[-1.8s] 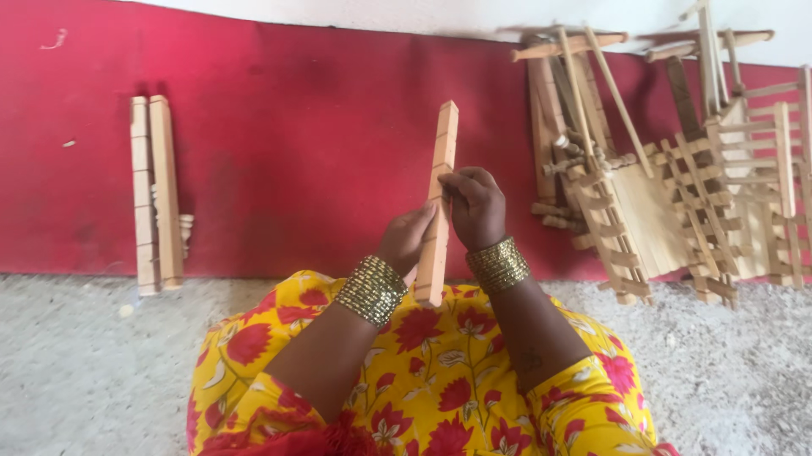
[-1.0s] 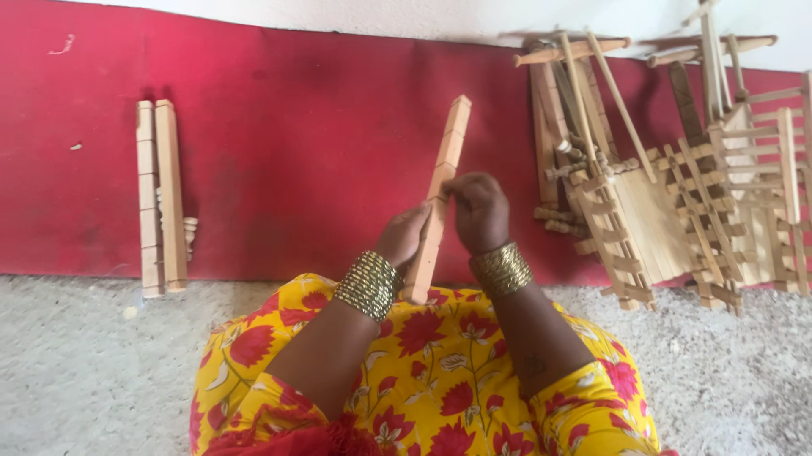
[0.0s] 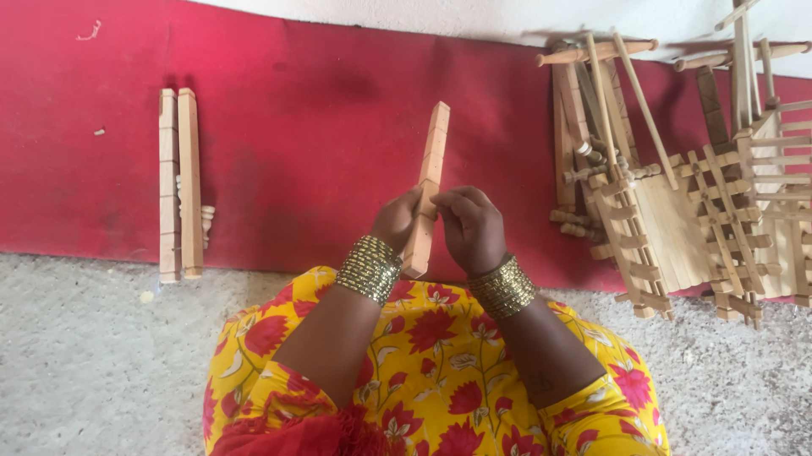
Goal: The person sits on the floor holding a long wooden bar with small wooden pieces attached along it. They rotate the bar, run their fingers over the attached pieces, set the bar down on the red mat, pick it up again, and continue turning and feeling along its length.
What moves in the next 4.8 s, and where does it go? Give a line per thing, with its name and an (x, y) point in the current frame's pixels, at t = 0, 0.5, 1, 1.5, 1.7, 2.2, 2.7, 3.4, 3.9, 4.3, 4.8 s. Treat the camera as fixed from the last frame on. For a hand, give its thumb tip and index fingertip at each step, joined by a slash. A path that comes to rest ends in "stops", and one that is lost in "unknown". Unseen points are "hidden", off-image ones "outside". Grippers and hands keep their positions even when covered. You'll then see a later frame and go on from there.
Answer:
long notched wooden bar: (428, 190) (428, 192) (427, 207) (417, 200) (417, 200) (421, 196) (412, 201) (405, 202) (399, 191) stops
left hand: (418, 191)/(435, 207) (431, 197)/(436, 202) (416, 195)/(426, 205) (403, 192)/(418, 202) (405, 197)/(423, 202) (439, 219)/(446, 205) (431, 192)/(428, 204) (424, 207)/(415, 194) (429, 189)/(417, 181) (419, 180)/(413, 182) (418, 185)/(410, 183)
right hand: (445, 205)/(438, 199) (447, 201)/(442, 194) (465, 190)/(459, 184) (459, 188)/(452, 182) (448, 199)/(441, 192) (445, 199)/(441, 190) (446, 196)/(440, 191) (448, 202)/(438, 196) (449, 191)/(444, 185) (468, 189)/(464, 185) (462, 189)/(457, 185)

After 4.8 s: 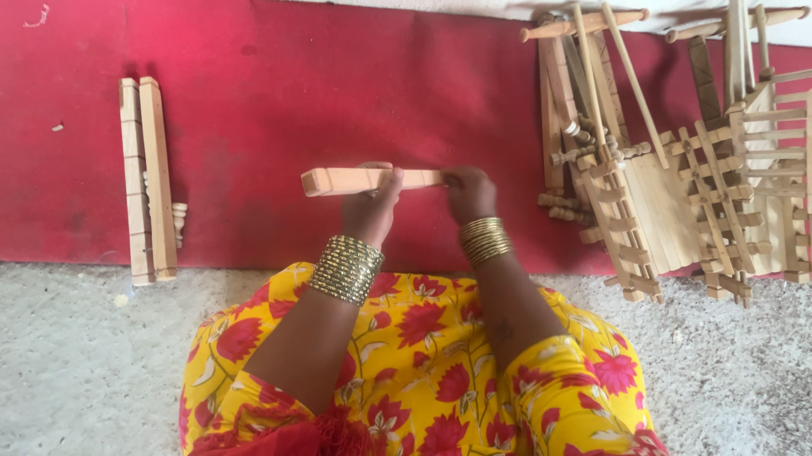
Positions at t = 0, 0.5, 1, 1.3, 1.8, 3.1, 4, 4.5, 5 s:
long notched wooden bar: (378, 180) (377, 180) (377, 185) (379, 183) (371, 185) (381, 181) (377, 176) (368, 160) (323, 99)
left hand: (399, 172)/(392, 170) (400, 189)/(388, 168) (400, 187)/(391, 174) (390, 167)/(387, 171) (392, 181)/(381, 170) (391, 186)/(390, 169) (389, 165)/(394, 165) (382, 172)/(381, 153) (377, 155)/(383, 149)
right hand: (448, 174)/(442, 170) (417, 183)/(413, 177) (405, 190)/(396, 182) (459, 173)/(455, 171) (436, 179)/(428, 175) (456, 176)/(447, 170) (434, 198)/(424, 164) (462, 211)/(476, 207) (409, 228)/(415, 212)

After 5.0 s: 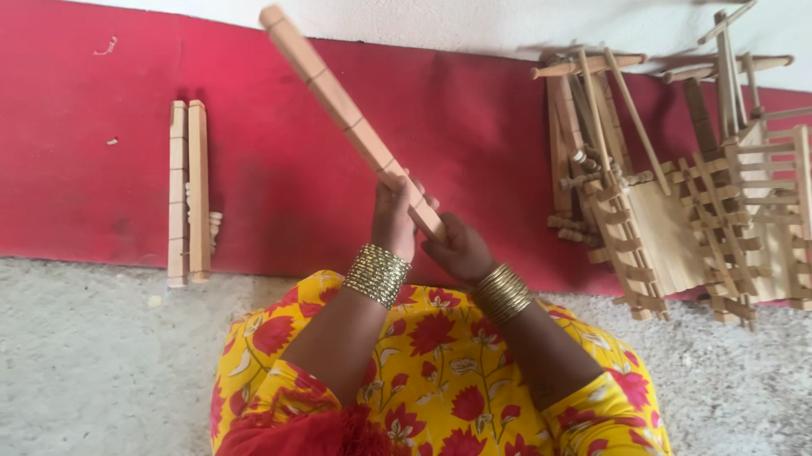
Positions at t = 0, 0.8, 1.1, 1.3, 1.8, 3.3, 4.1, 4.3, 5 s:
long notched wooden bar: (355, 125) (407, 164) (426, 183) (428, 183) (411, 183) (433, 191) (424, 191) (438, 190) (445, 206)
left hand: (403, 176)/(407, 171) (397, 186)/(418, 194) (416, 196)/(428, 202) (417, 196)/(430, 203) (445, 206)/(435, 200) (429, 196)/(442, 220) (418, 199)/(436, 210) (424, 201)/(442, 216) (440, 217)/(446, 227)
right hand: (427, 247)/(434, 232) (430, 246)/(426, 205) (446, 225)/(441, 211) (448, 222)/(447, 214) (452, 217)/(453, 203) (462, 214)/(456, 206) (457, 208)/(450, 202) stops

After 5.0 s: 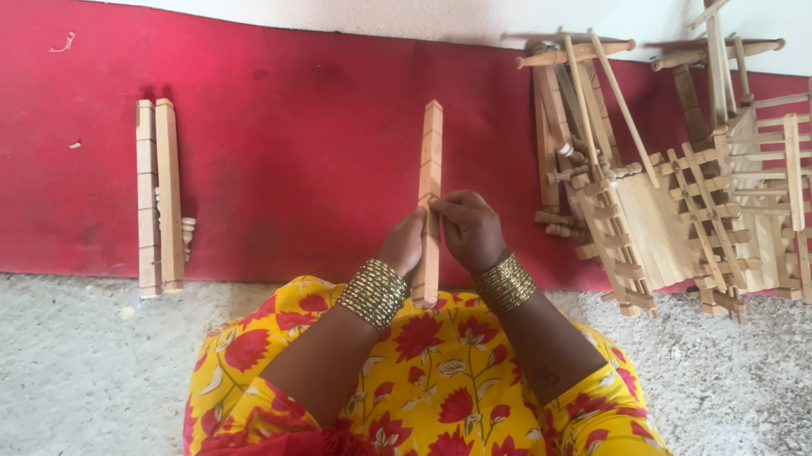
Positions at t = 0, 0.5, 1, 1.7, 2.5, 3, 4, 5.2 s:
long notched wooden bar: (429, 203) (412, 198) (410, 192) (431, 213) (446, 217) (417, 206) (418, 217) (392, 205)
left hand: (424, 214)/(431, 224) (399, 199)/(420, 213) (397, 200)/(416, 216) (421, 212)/(434, 229) (432, 221)/(449, 232) (407, 202)/(425, 216) (406, 205)/(423, 210) (414, 198)/(414, 210)
right hand: (442, 211)/(430, 202) (414, 238)/(409, 227) (423, 231)/(412, 221) (444, 209)/(436, 201) (465, 186)/(456, 183) (439, 214)/(425, 208) (427, 235)/(414, 227) (449, 203)/(438, 201)

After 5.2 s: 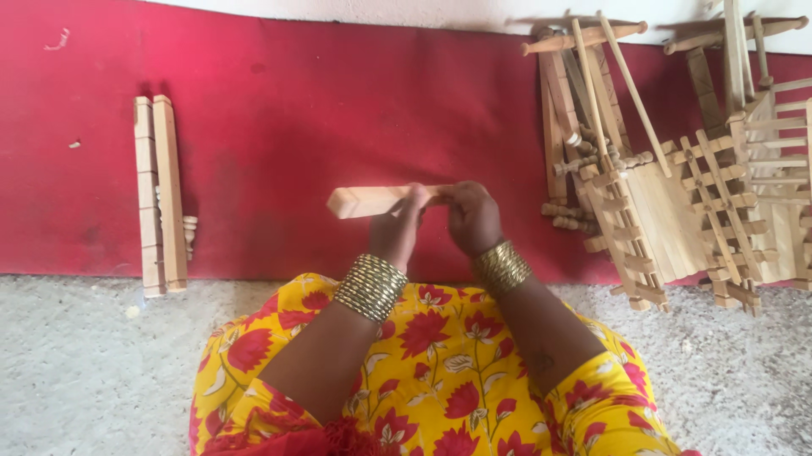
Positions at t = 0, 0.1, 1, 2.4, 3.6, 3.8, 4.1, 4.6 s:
left hand: (418, 191)/(418, 203) (407, 181)/(415, 192) (416, 213)/(411, 194) (411, 198)/(407, 188) (392, 195)/(384, 185) (400, 203)/(391, 184) (406, 205)/(401, 186) (409, 206)/(401, 184)
right hand: (454, 195)/(443, 194) (463, 189)/(456, 185) (437, 207)/(428, 205) (441, 194)/(437, 188) (463, 200)/(459, 198) (469, 194)/(465, 188) (462, 192)/(455, 188) (460, 195)/(454, 193)

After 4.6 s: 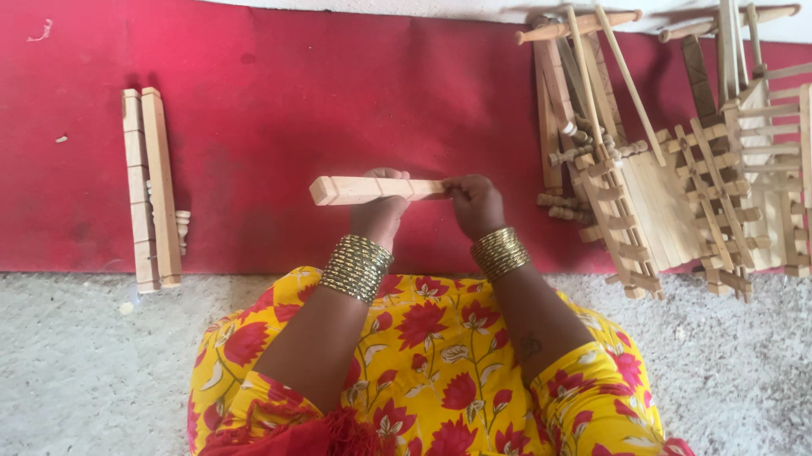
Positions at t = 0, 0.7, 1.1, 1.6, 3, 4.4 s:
left hand: (405, 198)/(397, 175) (401, 190)/(395, 172) (402, 175)/(405, 173) (397, 173)/(404, 172) (372, 164)/(373, 171) (393, 177)/(387, 173)
right hand: (456, 186)/(450, 185) (457, 181)/(449, 182) (434, 193)/(422, 188) (423, 198)/(415, 187) (438, 212)/(445, 174) (447, 188)/(454, 157)

